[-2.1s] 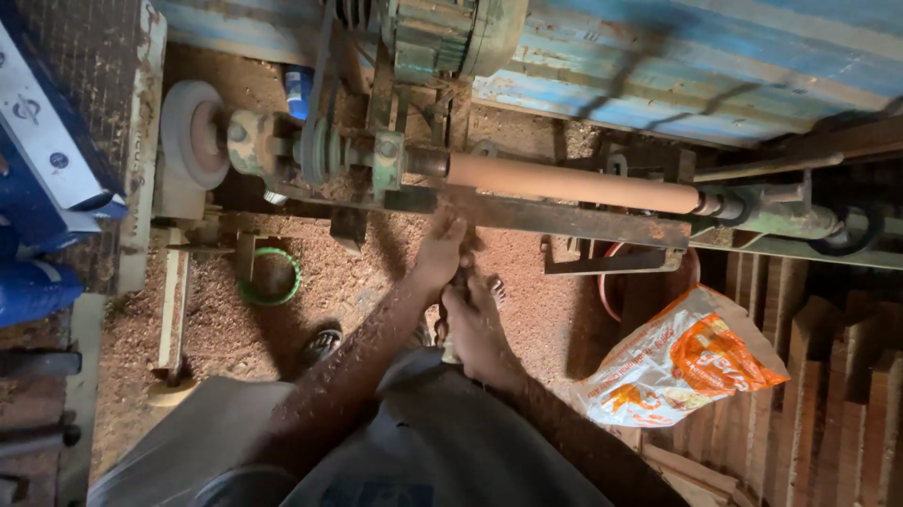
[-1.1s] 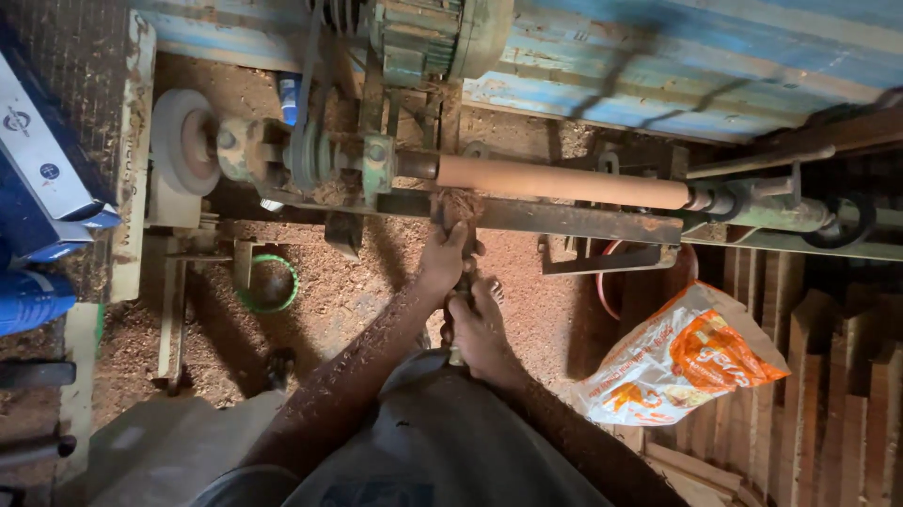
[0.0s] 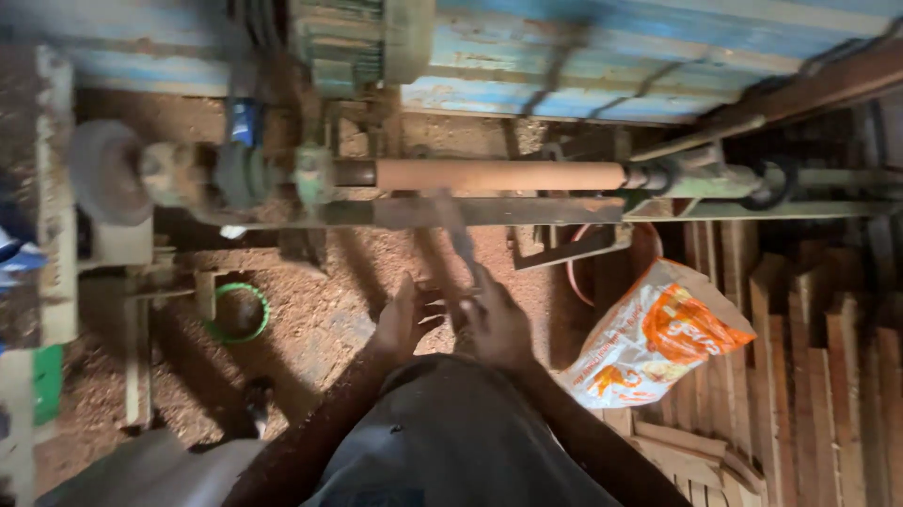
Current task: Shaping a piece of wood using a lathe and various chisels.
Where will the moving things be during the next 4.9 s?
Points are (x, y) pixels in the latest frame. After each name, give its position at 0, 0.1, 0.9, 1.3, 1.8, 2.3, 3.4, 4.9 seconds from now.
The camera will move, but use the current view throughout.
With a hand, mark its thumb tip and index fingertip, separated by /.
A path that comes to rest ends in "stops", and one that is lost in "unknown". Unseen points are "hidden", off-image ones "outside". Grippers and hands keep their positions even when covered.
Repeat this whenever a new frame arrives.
wide flat steel chisel with handle: (468, 262) (515, 277) (591, 267) (595, 266) (594, 265) (591, 265) (585, 268) (595, 267)
left hand: (405, 275)/(443, 287) (431, 278)/(456, 291) (583, 226)/(595, 234) (584, 225)/(595, 239) (581, 225)/(589, 236) (579, 227)/(585, 236) (558, 236)/(580, 243) (581, 228)/(587, 238)
right hand: (466, 306)/(474, 265) (510, 310)/(519, 272) (592, 292)/(598, 269) (598, 290)/(606, 264) (597, 290)/(602, 263) (594, 288)/(602, 261) (595, 285)/(599, 258) (602, 286)/(609, 260)

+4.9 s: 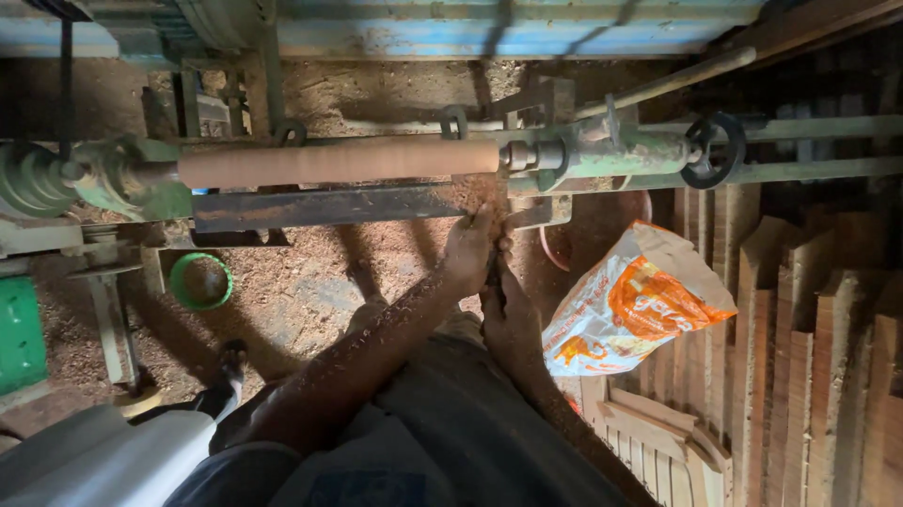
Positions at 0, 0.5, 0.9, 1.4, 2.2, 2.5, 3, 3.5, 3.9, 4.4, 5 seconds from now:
wide flat steel chisel with handle: (492, 258) (477, 258) (468, 260) (460, 259) (443, 261) (437, 259) (431, 257) (427, 266) (456, 264) (453, 257) (447, 258)
left hand: (487, 207)/(496, 219) (471, 207)/(483, 220) (464, 208)/(478, 221) (456, 209)/(468, 225) (440, 209)/(452, 220) (434, 208)/(448, 218) (423, 207)/(436, 218) (374, 274)/(406, 288) (450, 215)/(474, 221) (448, 209)/(460, 223) (445, 209)/(458, 227)
right hand: (485, 286)/(501, 252) (468, 289)/(483, 254) (457, 290)/(472, 256) (449, 290)/(464, 256) (431, 290)/(447, 255) (427, 292)/(444, 256) (420, 292)/(435, 254) (447, 309)/(456, 278) (445, 297)/(459, 267) (443, 285)/(461, 252) (439, 288)/(457, 255)

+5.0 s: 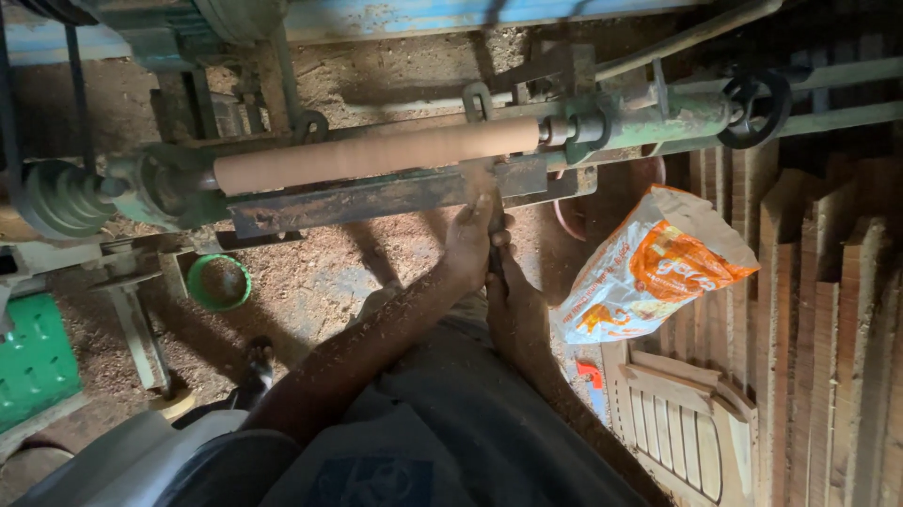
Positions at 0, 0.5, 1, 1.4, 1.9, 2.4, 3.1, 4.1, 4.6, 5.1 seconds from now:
wide flat steel chisel with handle: (494, 245) (490, 247) (479, 250) (475, 248) (468, 249) (470, 251) (463, 255) (453, 257) (446, 252) (441, 252)
left hand: (485, 194)/(499, 211) (481, 198)/(494, 216) (475, 203)/(481, 214) (466, 201)/(480, 220) (460, 201)/(471, 209) (463, 202)/(472, 214) (455, 200)/(463, 212) (447, 206)/(456, 218) (439, 203)/(449, 216) (435, 204)/(440, 213)
right hand: (492, 277)/(505, 241) (490, 280)/(502, 244) (479, 280)/(489, 247) (473, 277)/(479, 246) (467, 277)/(476, 241) (468, 280)/(477, 240) (462, 284)/(473, 246) (450, 288)/(458, 252) (443, 284)/(454, 246) (439, 285)/(449, 250)

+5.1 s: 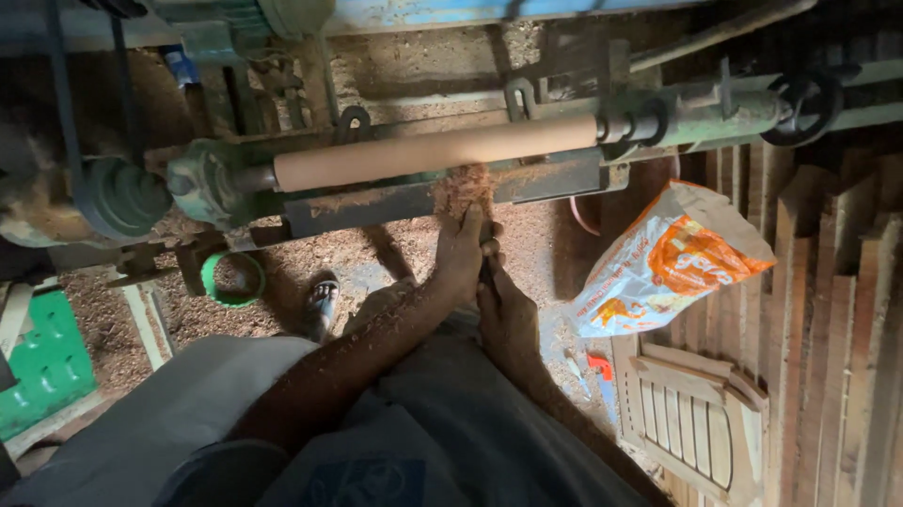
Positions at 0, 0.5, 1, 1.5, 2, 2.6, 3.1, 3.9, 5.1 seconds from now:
wide flat steel chisel with handle: (483, 255) (558, 260) (462, 266) (462, 264) (451, 267) (446, 270) (441, 269) (430, 271) (387, 273)
left hand: (475, 208)/(479, 217) (422, 252)/(461, 268) (436, 214)/(465, 219) (452, 208)/(467, 226) (438, 213)/(452, 223) (436, 213)/(450, 226) (429, 214)/(441, 230) (417, 215)/(428, 223) (370, 213)/(387, 231)
right hand: (483, 287)/(491, 253) (532, 294)/(549, 265) (462, 302)/(470, 268) (461, 296)/(467, 263) (451, 301)/(457, 265) (444, 303)/(448, 270) (438, 303)/(444, 270) (425, 304)/(436, 267) (386, 305)/(391, 272)

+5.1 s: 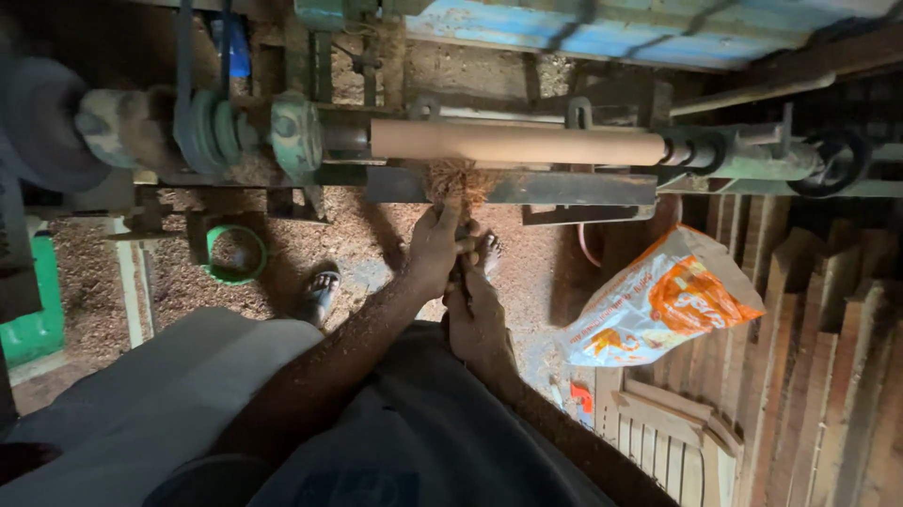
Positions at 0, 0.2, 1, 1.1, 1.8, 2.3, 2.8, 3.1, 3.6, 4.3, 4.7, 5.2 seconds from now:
wide flat steel chisel with handle: (457, 256) (452, 258) (445, 253) (445, 254) (530, 263) (555, 277) (586, 279) (620, 273) (635, 264) (623, 266) stops
left hand: (452, 197)/(460, 217) (448, 199)/(456, 212) (446, 194)/(451, 206) (443, 195)/(449, 205) (399, 264)/(429, 275) (488, 190)/(479, 144) (583, 203)/(577, 159) (600, 244)/(595, 249) (631, 216)/(641, 223) (620, 219)/(621, 233) (619, 217)/(622, 228) (614, 216)/(618, 229)
right hand: (455, 285)/(461, 256) (447, 283)/(451, 253) (440, 281)/(446, 253) (439, 282)/(447, 251) (499, 302)/(522, 264) (541, 311)/(556, 282) (581, 308)/(588, 282) (617, 301)/(627, 274) (641, 290)/(648, 260) (631, 291)/(641, 261) stops

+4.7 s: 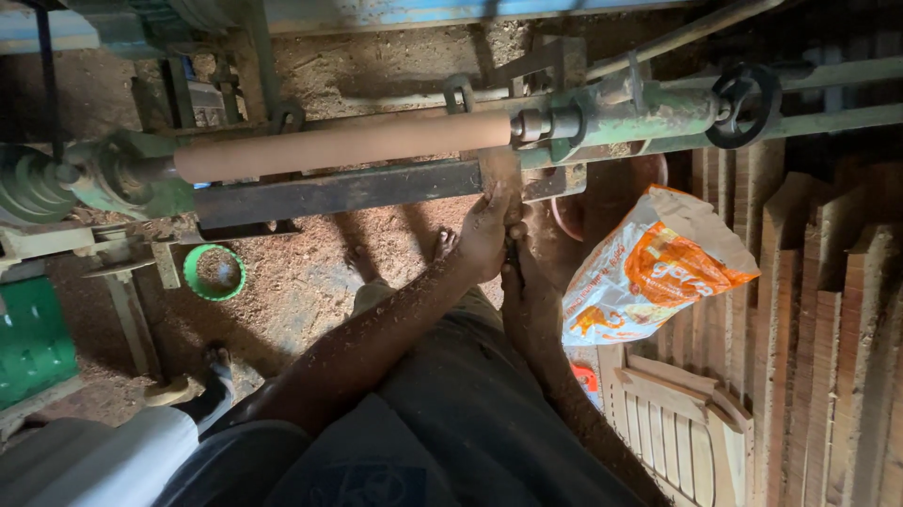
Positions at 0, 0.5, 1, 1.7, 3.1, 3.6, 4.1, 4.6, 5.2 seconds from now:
wide flat steel chisel with handle: (511, 237) (507, 236) (495, 239) (478, 238) (458, 240) (446, 243) (437, 246) (427, 249) (410, 250)
left hand: (501, 184)/(514, 195) (495, 184)/(511, 197) (485, 186)/(500, 198) (471, 186)/(482, 196) (451, 186)/(467, 194) (437, 187)/(456, 198) (429, 189)/(448, 198) (420, 191)/(437, 201) (406, 195)/(420, 215)
right hand: (509, 265)/(523, 227) (505, 265)/(519, 228) (492, 267)/(506, 231) (474, 265)/(489, 228) (453, 266)/(470, 230) (441, 269)/(454, 233) (431, 272)/(446, 237) (419, 275)/(437, 240) (402, 278)/(417, 240)

